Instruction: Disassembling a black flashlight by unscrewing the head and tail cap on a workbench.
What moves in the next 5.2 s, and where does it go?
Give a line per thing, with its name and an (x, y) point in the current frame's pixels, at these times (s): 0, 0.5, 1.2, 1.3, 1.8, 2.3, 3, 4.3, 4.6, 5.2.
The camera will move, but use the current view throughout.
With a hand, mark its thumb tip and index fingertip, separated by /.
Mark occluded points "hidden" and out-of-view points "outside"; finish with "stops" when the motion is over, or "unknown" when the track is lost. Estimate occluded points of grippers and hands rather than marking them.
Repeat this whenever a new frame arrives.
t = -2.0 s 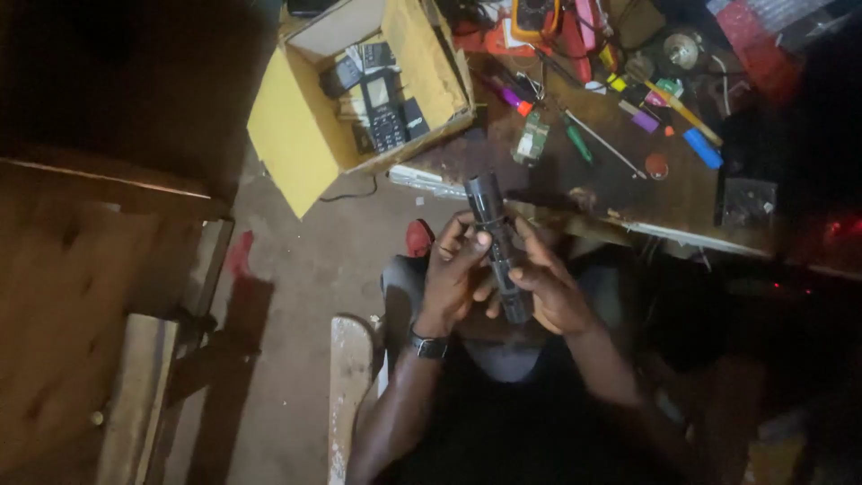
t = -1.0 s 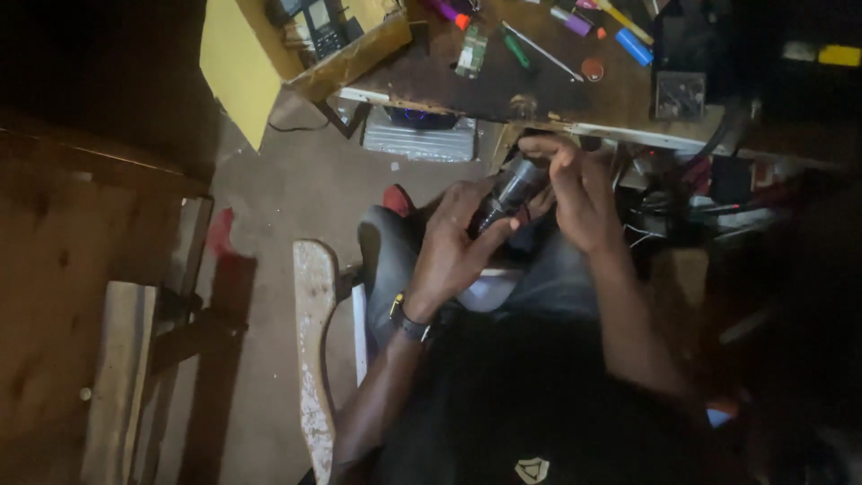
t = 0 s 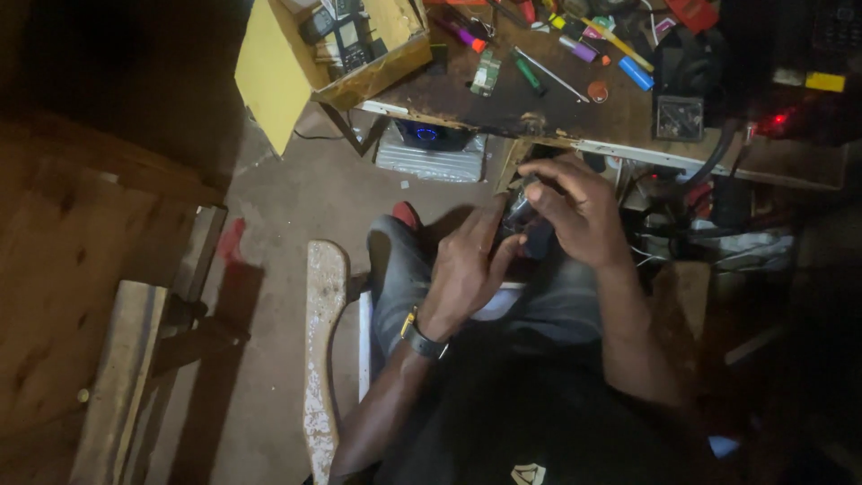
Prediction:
black flashlight head: (523, 202) (532, 197) (521, 198) (519, 197) (520, 196) (518, 197) (522, 201) (523, 195) (525, 193) (535, 185)
right hand: (527, 188)/(523, 163) (557, 194)/(532, 168) (535, 186)/(517, 166) (529, 189)/(512, 168) (535, 184)/(515, 169) (533, 191)/(516, 169) (537, 187)/(525, 170) (533, 187)/(518, 160) (535, 193)/(522, 160) (553, 182)/(543, 155)

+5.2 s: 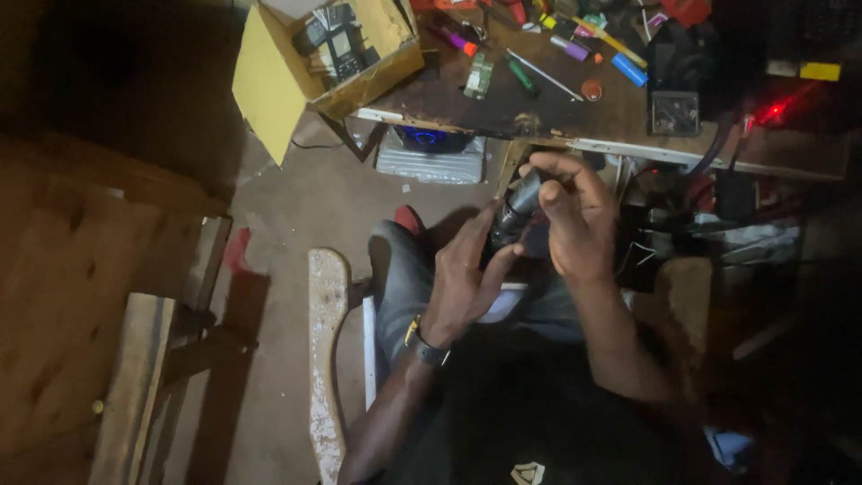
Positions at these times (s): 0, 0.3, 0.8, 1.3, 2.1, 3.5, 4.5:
black flashlight body: (504, 229) (503, 231) (499, 238) (507, 244) (520, 258) (520, 293) (513, 280)
black flashlight head: (528, 190) (528, 198) (531, 205) (550, 213) (568, 221) (580, 297) (556, 276)
left hand: (522, 248)/(499, 198) (521, 252)/(502, 200) (519, 256)/(499, 208) (519, 256)/(497, 216) (515, 274)/(505, 236) (524, 297)/(517, 270) (519, 298)/(514, 260)
right hand: (545, 187)/(535, 159) (540, 189)/(538, 166) (534, 209)/(546, 169) (575, 214)/(572, 177) (600, 219)/(586, 189) (605, 330)/(620, 292) (565, 304)/(564, 272)

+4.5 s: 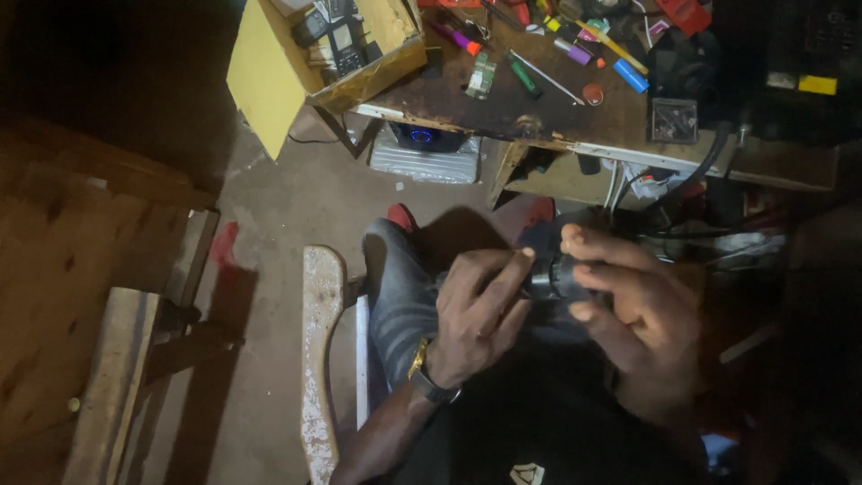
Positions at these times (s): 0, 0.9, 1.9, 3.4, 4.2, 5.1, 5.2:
black flashlight body: (523, 282) (526, 280) (522, 260) (474, 235) (471, 241) (479, 251) (482, 257)
black flashlight head: (570, 279) (565, 264) (549, 234) (439, 169) (444, 179) stops
black flashlight tail cap: hidden hidden hidden (518, 312) (498, 314) (523, 321) (527, 328)
left hand: (528, 300)/(525, 261) (536, 297)/(533, 249) (542, 275)/(530, 227) (405, 168)/(436, 145) (481, 157)/(466, 161) (454, 157)/(447, 160) (456, 161)/(454, 158)
right hand: (578, 307)/(579, 274) (562, 294)/(563, 235) (555, 229)/(543, 198) (518, 279)/(494, 295) (479, 306)/(495, 317) (553, 266)/(486, 339) (557, 274)/(487, 346)

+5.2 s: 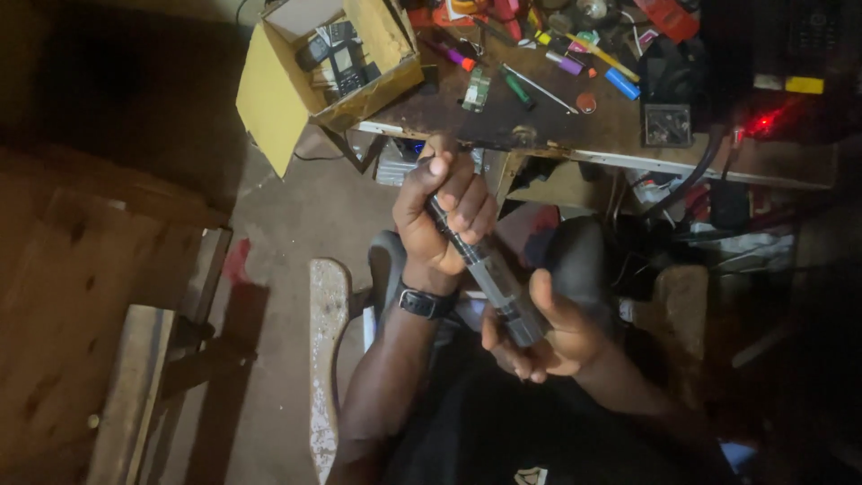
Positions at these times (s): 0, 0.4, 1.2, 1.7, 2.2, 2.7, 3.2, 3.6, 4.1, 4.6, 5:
black flashlight body: (474, 259) (482, 257) (523, 281) (459, 209) (466, 222) (476, 229) (480, 231) stops
black flashlight head: (431, 185) (440, 175) (501, 200) (420, 165) (421, 175) (439, 181) (443, 181) (448, 184) (443, 191) (446, 191) (451, 190)
black flashlight tail cap: (523, 327) (534, 328) (540, 352) (523, 243) (534, 266) (538, 273) (547, 282) (560, 282) (566, 290) (565, 289) (558, 287)
left hand: (444, 167)/(442, 164) (410, 180)/(466, 157) (562, 211)/(535, 241) (459, 149)/(462, 178) (434, 149)/(439, 170) (424, 158)/(455, 172) (424, 161)/(464, 171) (427, 163)/(470, 174) (425, 169)/(462, 178) (425, 171)/(463, 182) (431, 174)/(466, 185)
right hand: (550, 274)/(485, 346) (551, 274)/(506, 344) (512, 346)/(525, 349) (511, 255)/(518, 230) (493, 297)/(515, 237) (511, 292)/(540, 249) (521, 293)/(547, 260) (550, 296)/(560, 258) (526, 285)/(537, 269) (528, 296)/(548, 277) (525, 291)/(542, 268)

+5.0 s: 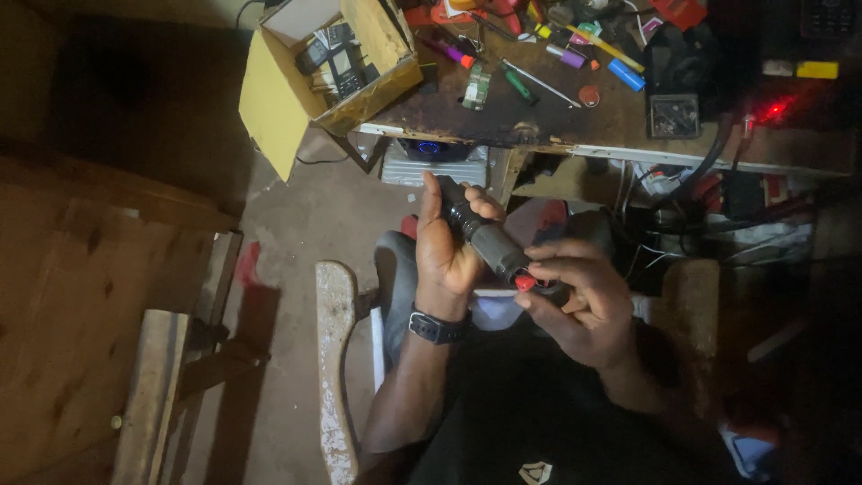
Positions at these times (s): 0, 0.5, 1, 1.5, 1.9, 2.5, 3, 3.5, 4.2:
black flashlight body: (482, 236) (503, 246) (503, 250) (491, 251) (477, 272) (470, 284) (465, 284) (467, 270) (486, 261)
black flashlight head: (447, 193) (491, 202) (492, 194) (475, 186) (448, 191) (429, 208) (425, 209) (430, 202) (464, 201)
black flashlight tail cap: (552, 290) (553, 305) (555, 315) (541, 312) (545, 336) (558, 352) (555, 352) (558, 349) (547, 339)
left hand: (426, 177)/(462, 186) (479, 196)/(512, 200) (477, 189)/(521, 194) (455, 187)/(497, 181) (416, 199)/(469, 159) (397, 222)/(442, 163) (395, 224)/(441, 168) (404, 211)/(451, 169) (439, 206)/(487, 179)
right hand: (520, 295)/(536, 271) (518, 303)/(534, 279) (517, 316)/(536, 293) (513, 328)/(537, 294) (540, 355)/(566, 312) (537, 377)/(576, 326) (533, 376)/(568, 326) (529, 378)/(557, 330) (514, 351)/(543, 310)

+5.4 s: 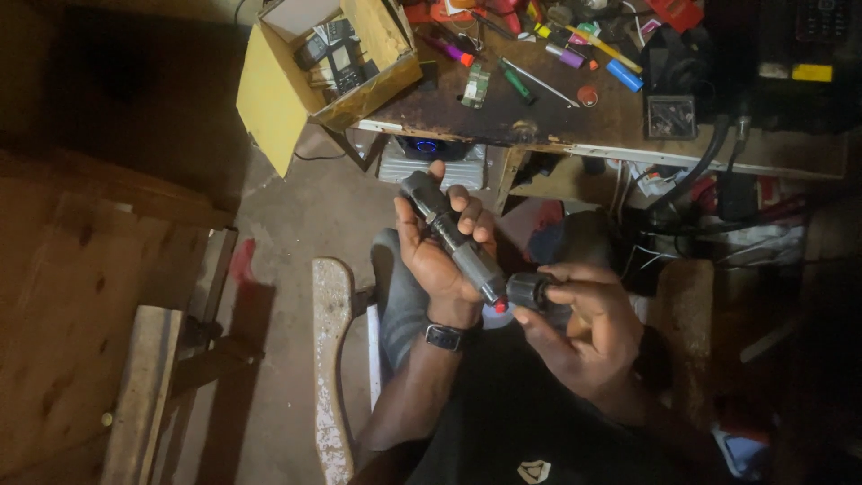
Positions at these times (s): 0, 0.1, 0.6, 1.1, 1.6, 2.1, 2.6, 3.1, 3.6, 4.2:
black flashlight body: (461, 248) (460, 248) (461, 241) (459, 240) (428, 259) (400, 269) (389, 265) (392, 262) (393, 263) (409, 260)
black flashlight head: (423, 193) (422, 192) (427, 189) (430, 188) (384, 204) (351, 219) (337, 217) (353, 220) (354, 222) (378, 220)
black flashlight tail cap: (529, 290) (527, 289) (528, 284) (524, 285) (505, 306) (483, 319) (467, 317) (438, 328) stops
left hand: (400, 203)/(440, 169) (399, 202)/(440, 169) (403, 199)/(445, 174) (405, 197)/(451, 169) (365, 212)/(404, 186) (330, 227)/(370, 203) (318, 224)/(358, 201) (333, 225)/(374, 206) (335, 225)/(373, 210) (359, 222)/(396, 209)
right hand: (521, 314)/(552, 292) (519, 314)/(550, 291) (522, 314)/(554, 285) (513, 303)/(547, 273) (501, 334)/(504, 282) (503, 334)/(480, 285) (485, 334)/(464, 285) (457, 351)/(446, 300) (459, 343)/(440, 306) (445, 345)/(439, 295)

